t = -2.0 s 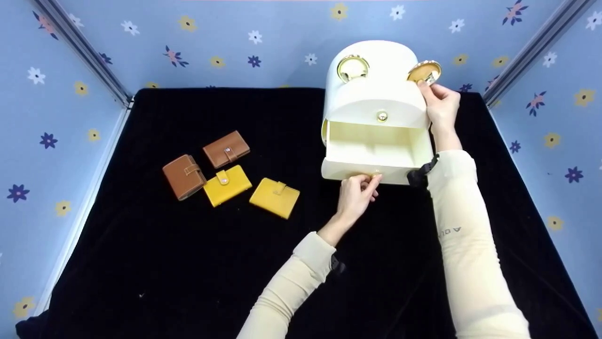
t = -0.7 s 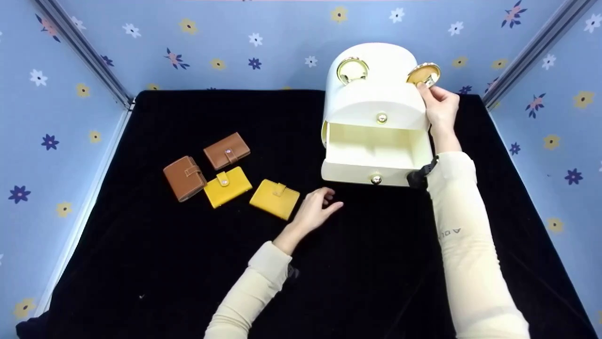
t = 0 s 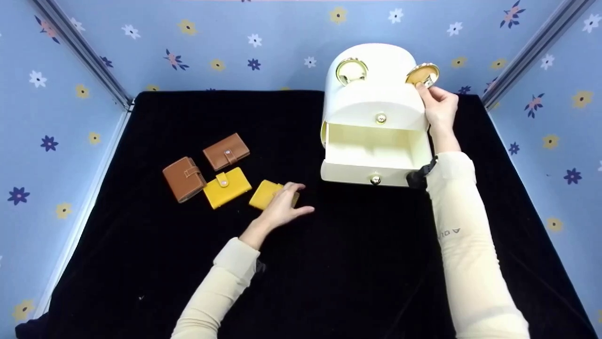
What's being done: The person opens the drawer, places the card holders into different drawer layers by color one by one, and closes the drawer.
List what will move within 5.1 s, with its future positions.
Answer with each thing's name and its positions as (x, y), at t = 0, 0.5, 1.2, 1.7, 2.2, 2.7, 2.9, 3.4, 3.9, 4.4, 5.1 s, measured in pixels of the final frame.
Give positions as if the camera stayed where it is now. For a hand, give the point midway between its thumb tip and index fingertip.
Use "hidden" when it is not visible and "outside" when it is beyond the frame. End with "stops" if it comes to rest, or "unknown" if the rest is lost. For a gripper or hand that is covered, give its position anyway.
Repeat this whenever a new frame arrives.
mustard yellow card holder: (272, 197) (272, 197) (278, 201) (279, 200) (282, 196) (286, 188) (289, 183) (305, 167) (332, 147) (356, 136) (371, 137)
left hand: (302, 192) (285, 197) (281, 199) (282, 199) (285, 194) (290, 186) (294, 181) (311, 165) (336, 145) (360, 133) (374, 135)

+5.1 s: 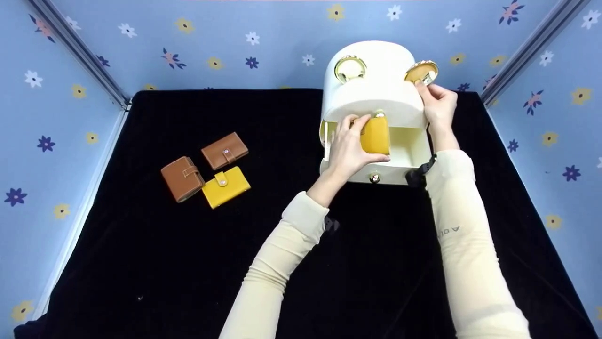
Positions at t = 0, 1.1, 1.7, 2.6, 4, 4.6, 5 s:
mustard yellow card holder: (371, 136) (365, 153) stops
left hand: (373, 133) (348, 135) (322, 140) (270, 160) (233, 175) stops

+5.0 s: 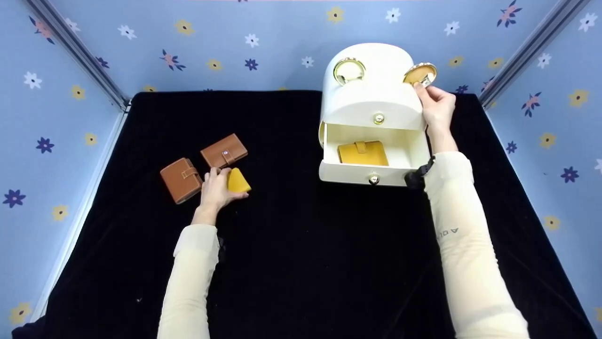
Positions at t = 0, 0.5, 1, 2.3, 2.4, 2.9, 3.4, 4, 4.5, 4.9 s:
bright yellow snap card holder: (232, 185) (239, 182) (249, 180) (308, 158) (315, 154) (345, 138) (363, 130) (368, 134) (351, 146) (351, 146)
left hand: (233, 177) (239, 175) (250, 174) (310, 153) (315, 150) (346, 136) (364, 128) (369, 133) (371, 137) (375, 148)

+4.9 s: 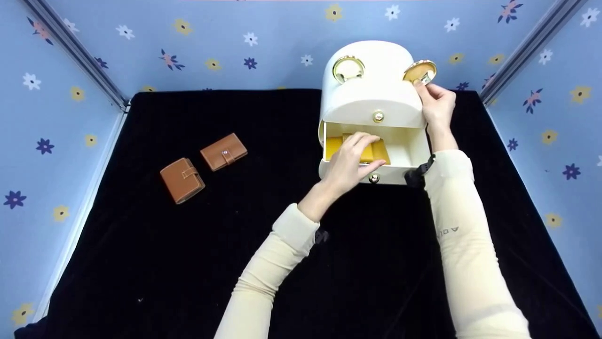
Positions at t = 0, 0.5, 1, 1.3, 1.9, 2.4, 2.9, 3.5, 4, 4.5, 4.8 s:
white middle drawer with gold knob: (378, 171) (378, 171) (378, 171) (378, 171) (375, 169) (375, 164) (374, 151) (374, 139) stops
left hand: (375, 146) (375, 163) (371, 177) (369, 182) (370, 180) (370, 174) (369, 161) (367, 146) (366, 141) (365, 147) (361, 152)

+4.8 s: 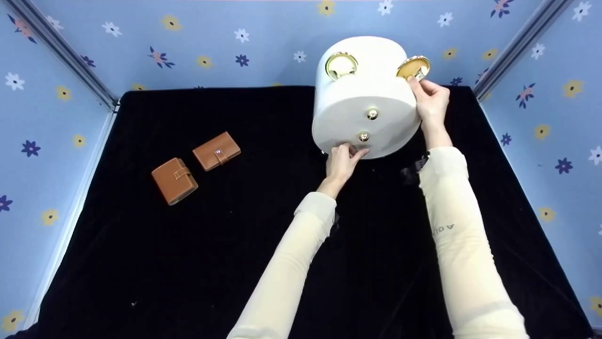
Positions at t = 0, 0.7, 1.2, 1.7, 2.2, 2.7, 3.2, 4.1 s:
white rounded bottom drawer: (365, 153) (364, 151) (364, 151) (363, 150) (361, 156) (362, 165) (362, 174) (363, 182)
left hand: (355, 149) (352, 154) (353, 153) (353, 154) (354, 161) (356, 174) (357, 187) (358, 202)

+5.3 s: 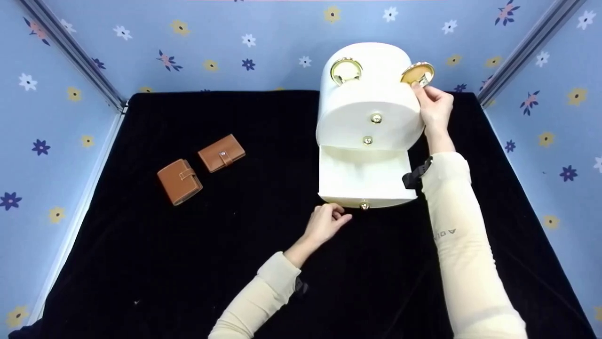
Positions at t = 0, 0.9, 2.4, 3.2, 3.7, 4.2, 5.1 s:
brown card holder with stitched strap: (180, 182) (180, 182) (180, 182) (180, 176) (180, 175) (179, 176) (189, 171)
left hand: (340, 209) (288, 199) (186, 172) (174, 170) (172, 168) (171, 171) (186, 166)

